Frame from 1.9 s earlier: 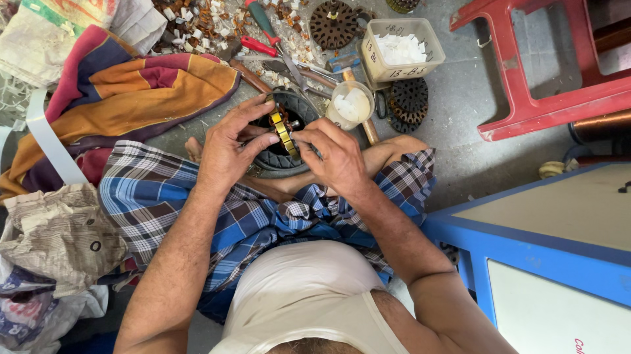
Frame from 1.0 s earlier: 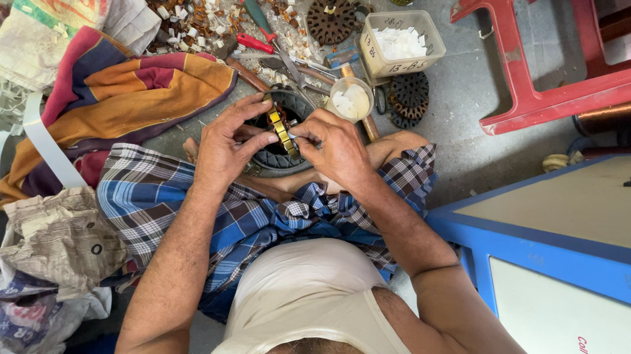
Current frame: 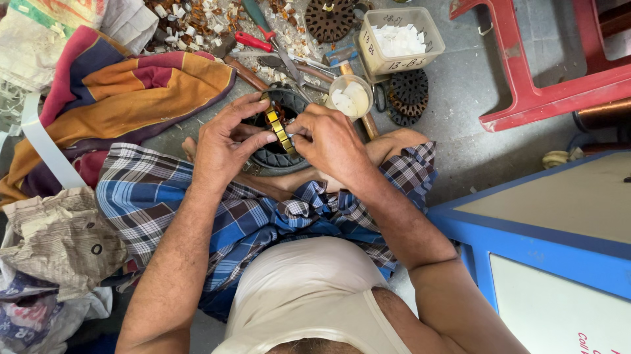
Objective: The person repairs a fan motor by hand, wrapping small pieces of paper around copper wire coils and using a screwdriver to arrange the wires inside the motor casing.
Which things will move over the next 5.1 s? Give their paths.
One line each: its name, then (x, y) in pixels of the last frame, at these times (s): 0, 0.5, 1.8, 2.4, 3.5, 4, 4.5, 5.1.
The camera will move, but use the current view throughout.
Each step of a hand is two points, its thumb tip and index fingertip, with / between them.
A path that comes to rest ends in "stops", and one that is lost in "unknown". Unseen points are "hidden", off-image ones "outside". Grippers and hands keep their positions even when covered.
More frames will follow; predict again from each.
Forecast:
left hand: (272, 138)/(266, 106) (272, 145)/(262, 125) (275, 150)/(267, 135) (275, 150)/(269, 137) (261, 140)/(255, 130) (287, 174)/(245, 91) (292, 175)/(266, 100) (280, 160)/(271, 109)
right hand: (297, 139)/(292, 130) (296, 135)/(290, 127) (291, 136)/(290, 130) (287, 140)/(286, 137) (318, 120)/(322, 105) (353, 111)/(358, 101) (346, 112)/(346, 97) (350, 107)/(352, 104)

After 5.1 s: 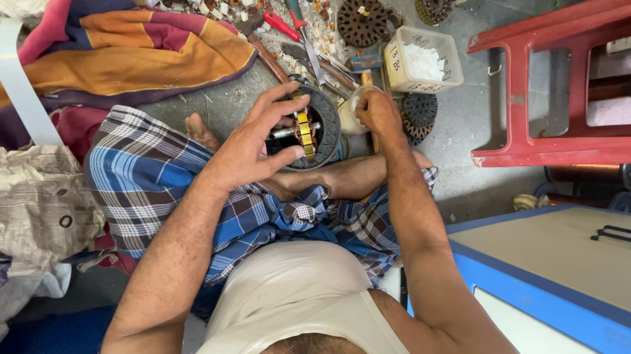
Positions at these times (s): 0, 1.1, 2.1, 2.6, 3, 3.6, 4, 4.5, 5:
fan motor stator with yellow rim and copper coils: (305, 128) (314, 132) (311, 133) (310, 132) (311, 131) (326, 126) stops
small white insulation paper piece: hidden (335, 133) (319, 139) (314, 135) (321, 128) (335, 176) (336, 191) (338, 194) (334, 198)
left hand: (302, 157)/(305, 103) (304, 148)/(309, 100) (296, 137)/(306, 100) (299, 138)/(307, 101) (300, 136)/(305, 95) (330, 182)/(330, 174) (331, 193)/(330, 187) (330, 198)/(331, 193) (330, 204)/(333, 197)
right hand: (360, 113)/(362, 111) (337, 139)/(338, 129) (319, 125)/(315, 132) (314, 126)/(312, 131) (327, 130)/(322, 121) (338, 182)/(339, 160) (340, 194)/(344, 185) (340, 201)/(342, 187) (338, 202)/(337, 192)

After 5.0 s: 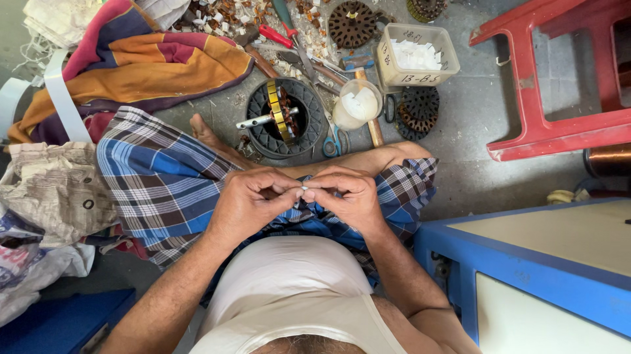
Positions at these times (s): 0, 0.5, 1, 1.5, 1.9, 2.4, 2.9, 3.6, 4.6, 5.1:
fan motor stator with yellow rim and copper coils: (279, 112) (279, 112) (279, 112) (279, 112) (279, 112) (291, 118) (287, 124) stops
small white insulation paper piece: (304, 188) (299, 188) (303, 189) (305, 185) (305, 172) (311, 138) (298, 128) (294, 127) (294, 132) (293, 127)
left hand: (297, 193)/(300, 187) (300, 201)/(298, 190) (295, 194)/(299, 186) (298, 191)/(301, 184) (300, 181)/(301, 171) (279, 144)/(279, 101) (285, 141)/(285, 98) (283, 141)/(283, 99) (279, 134)/(282, 102) (281, 139)/(273, 96)
right hand: (311, 193)/(308, 182) (308, 190)/(300, 176) (307, 190)/(308, 184) (310, 190)/(309, 179) (311, 179)/(310, 169) (311, 145)/(313, 130) (300, 137)/(303, 124) (299, 136)/(299, 126) stops

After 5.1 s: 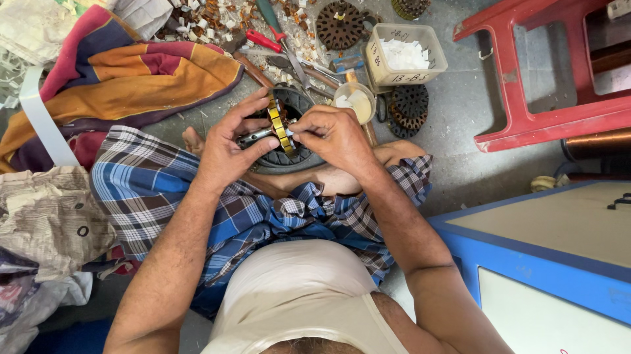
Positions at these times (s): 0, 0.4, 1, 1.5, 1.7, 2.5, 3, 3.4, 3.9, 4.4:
fan motor stator with yellow rim and copper coils: (280, 128) (278, 127) (276, 126) (277, 128) (277, 123) (289, 123) stops
left hand: (277, 144)/(267, 102) (276, 146)/(266, 106) (274, 145)/(268, 133) (272, 139)/(268, 131) (268, 139)/(264, 128) (295, 158)/(263, 92) (302, 165)/(269, 96) (312, 157)/(283, 93) stops
right hand: (296, 136)/(292, 127) (296, 135)/(291, 126) (291, 137)/(289, 130) (289, 135)/(289, 128) (295, 124)/(294, 119) (321, 144)/(319, 139) (320, 148)/(319, 135) (312, 142)/(318, 133) (313, 142)/(327, 118) (347, 122)/(357, 108)

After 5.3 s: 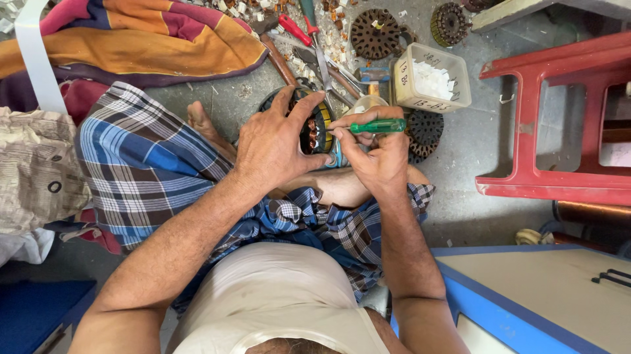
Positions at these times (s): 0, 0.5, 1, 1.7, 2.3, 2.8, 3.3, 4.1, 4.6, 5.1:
fan motor stator with yellow rim and copper coils: (312, 128) (311, 126) (309, 126) (306, 130) (309, 130) (314, 130) (304, 131) (298, 128) (297, 126) (299, 131)
green-handled screwdriver: (367, 127) (355, 133) (353, 119) (346, 113) (330, 118) (313, 120) (325, 117) (336, 129) (365, 143) (338, 153)
left hand: (324, 165)/(317, 92) (323, 164)/(316, 92) (322, 165)/(315, 92) (318, 164)/(314, 96) (319, 164)/(316, 93) (321, 164)/(310, 101) (314, 165)/(307, 94) (311, 166)/(301, 95) (305, 166)/(294, 96) (291, 150)/(297, 95)
right hand: (341, 129)/(363, 117) (331, 133)/(349, 121) (333, 130)/(346, 113) (329, 126)/(336, 108) (324, 132)/(321, 113) (324, 130)/(310, 107) (316, 126)/(319, 110) (310, 130)/(317, 101) (335, 137)/(336, 126) (332, 156)/(335, 144)

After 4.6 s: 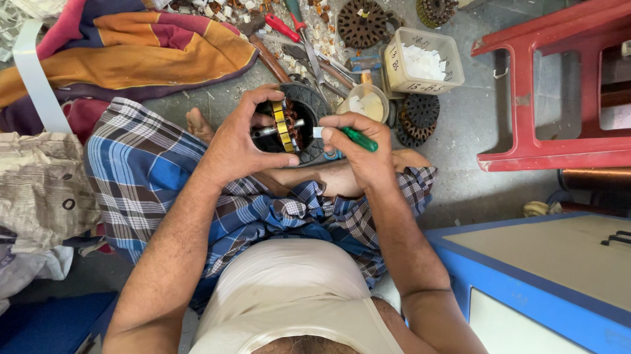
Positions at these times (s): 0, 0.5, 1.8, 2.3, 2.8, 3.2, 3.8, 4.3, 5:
green-handled screwdriver: (355, 136) (334, 148) (340, 172) (335, 172) (348, 159) (347, 169) (339, 152) (377, 125) hidden
left hand: (296, 165)/(278, 97) (282, 150)/(281, 95) (284, 148)/(286, 97) (283, 149)/(287, 99) (282, 149)/(286, 100) (281, 149)/(286, 101) (281, 150)/(286, 102) (283, 147)/(285, 96) (274, 136)/(277, 90)
right hand: (324, 133)/(324, 121) (329, 152)/(330, 140) (317, 162)/(338, 156) (310, 158)/(328, 155) (316, 152)/(342, 144) (316, 154)/(335, 153) (314, 146)/(324, 141) (348, 137)/(359, 120) (334, 144)/(332, 139)

